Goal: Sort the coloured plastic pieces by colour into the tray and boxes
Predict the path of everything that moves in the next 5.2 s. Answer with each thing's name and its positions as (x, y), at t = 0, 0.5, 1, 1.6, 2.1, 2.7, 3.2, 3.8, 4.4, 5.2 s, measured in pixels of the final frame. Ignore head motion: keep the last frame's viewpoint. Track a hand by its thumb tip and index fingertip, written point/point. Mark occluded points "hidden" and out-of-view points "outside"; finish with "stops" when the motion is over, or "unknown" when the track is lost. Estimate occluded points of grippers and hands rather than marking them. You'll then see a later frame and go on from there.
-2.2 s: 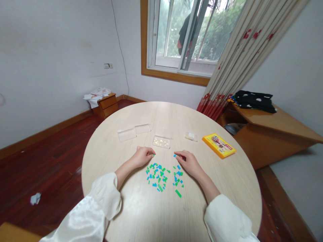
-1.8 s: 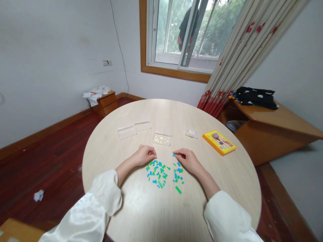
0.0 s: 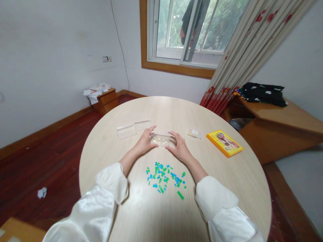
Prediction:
clear plastic box with pale pieces: (162, 140) (161, 140) (163, 141) (217, 136) (221, 137) (225, 140) stops
clear hinged plastic box: (126, 131) (126, 131) (126, 131) (126, 131) (124, 132) (140, 133) (155, 138) (154, 140) (152, 142) (152, 142)
clear hinged plastic box: (142, 125) (142, 125) (142, 125) (142, 125) (142, 124) (158, 131) (175, 140) (178, 144) stops
left hand: (158, 146)/(156, 127) (156, 146)/(158, 137) (157, 145)/(159, 136) (154, 142)/(156, 136) (146, 135)/(147, 129) (155, 145)/(159, 136) (154, 144)/(156, 141) (156, 148)/(156, 149) (157, 147)/(157, 152) (157, 168)/(159, 171)
right hand: (166, 146)/(167, 133) (166, 147)/(164, 141) (166, 147)/(167, 139) (212, 134)/(220, 132) (216, 140)/(225, 138) (192, 141)/(191, 135) (176, 149)/(174, 149) (178, 153)/(176, 155) (187, 177)/(181, 173) (172, 168)/(173, 171)

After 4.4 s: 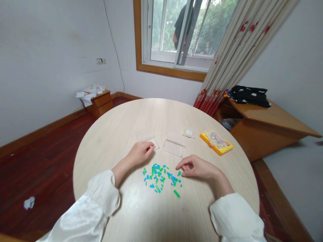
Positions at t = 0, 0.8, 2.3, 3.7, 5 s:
small green plastic piece: hidden hidden hidden (171, 155) (178, 149)
left hand: (153, 148)/(153, 153) (153, 168)/(156, 172) (156, 170)/(161, 168) (161, 157)/(158, 157) (161, 148)/(153, 154)
right hand: (182, 176)/(176, 172) (168, 167)/(169, 171) (167, 171)/(167, 171) (170, 159)/(172, 160) (182, 146)/(183, 137)

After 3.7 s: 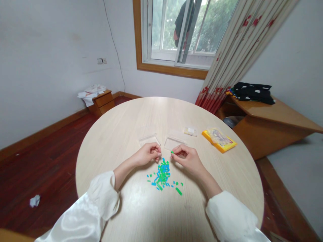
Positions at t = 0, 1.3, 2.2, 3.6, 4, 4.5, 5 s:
small green plastic piece: (172, 152) (179, 146) (179, 146) (179, 146) (179, 146) hidden hidden
small green plastic piece: hidden hidden hidden hidden hidden (168, 155) (175, 148)
left hand: (162, 154)/(160, 154) (163, 145)/(154, 151) (166, 152)/(167, 145) (145, 139)/(147, 140) (151, 142)/(153, 135) (162, 159)/(166, 160) (161, 161)/(166, 163)
right hand: (171, 155)/(173, 157) (183, 143)/(184, 133) (164, 155)/(162, 155) (168, 160)/(165, 162) (168, 162)/(164, 163) (171, 154)/(167, 154) (182, 143)/(178, 139)

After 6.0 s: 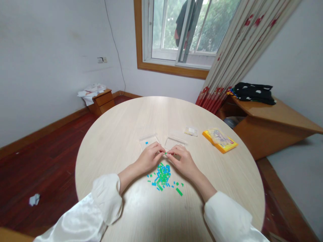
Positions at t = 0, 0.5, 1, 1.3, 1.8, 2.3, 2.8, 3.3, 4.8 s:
small green plastic piece: (166, 153) (181, 143) hidden hidden hidden hidden hidden hidden hidden
small green plastic piece: hidden hidden (164, 160) (165, 157) (178, 144) hidden hidden hidden hidden
left hand: (163, 152)/(165, 155) (161, 161)/(163, 164) (162, 159)/(163, 162) (163, 156)/(164, 158) (164, 159)/(165, 161) (159, 166)/(162, 168) (156, 166)/(160, 169) (158, 164)/(160, 167) (147, 139)/(147, 139)
right hand: (166, 155)/(165, 156) (182, 145)/(180, 145) (168, 158)/(167, 159) (166, 158)/(166, 159) (179, 145)/(177, 146) (171, 159)/(168, 161) (170, 166)/(166, 169) (170, 163)/(168, 166) (176, 151)/(173, 151)

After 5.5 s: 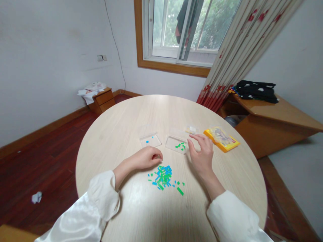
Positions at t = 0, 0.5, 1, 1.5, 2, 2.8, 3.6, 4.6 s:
oblong blue plastic piece: hidden hidden (168, 167) (176, 144) (180, 141) (164, 151) (148, 139) (149, 140)
left hand: (160, 161)/(161, 163) (157, 164)/(160, 168) (160, 161)/(159, 165) (160, 160)/(159, 164) (161, 160)/(159, 164) (161, 149)/(161, 153) (152, 140)/(151, 139) (157, 168)/(163, 171)
right hand: (190, 140)/(188, 137) (174, 168)/(166, 165) (170, 168)/(167, 169) (178, 147)/(177, 147) (182, 144)/(181, 144) (168, 154)/(165, 152) (164, 164)/(162, 166) (186, 142)/(183, 137)

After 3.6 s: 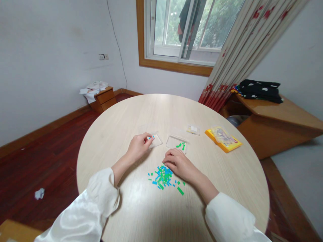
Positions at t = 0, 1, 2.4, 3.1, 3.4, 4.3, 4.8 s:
left hand: (153, 139)/(152, 138) (158, 167)/(164, 170) (150, 138)/(152, 138) (154, 142)/(153, 145) (157, 148)/(150, 153) (165, 174)/(167, 175) (153, 138)/(153, 140)
right hand: (165, 163)/(163, 165) (188, 141)/(184, 137) (163, 166)/(160, 166) (164, 163)/(162, 165) (182, 144)/(179, 144) (187, 141)/(184, 137) (163, 164)/(161, 165)

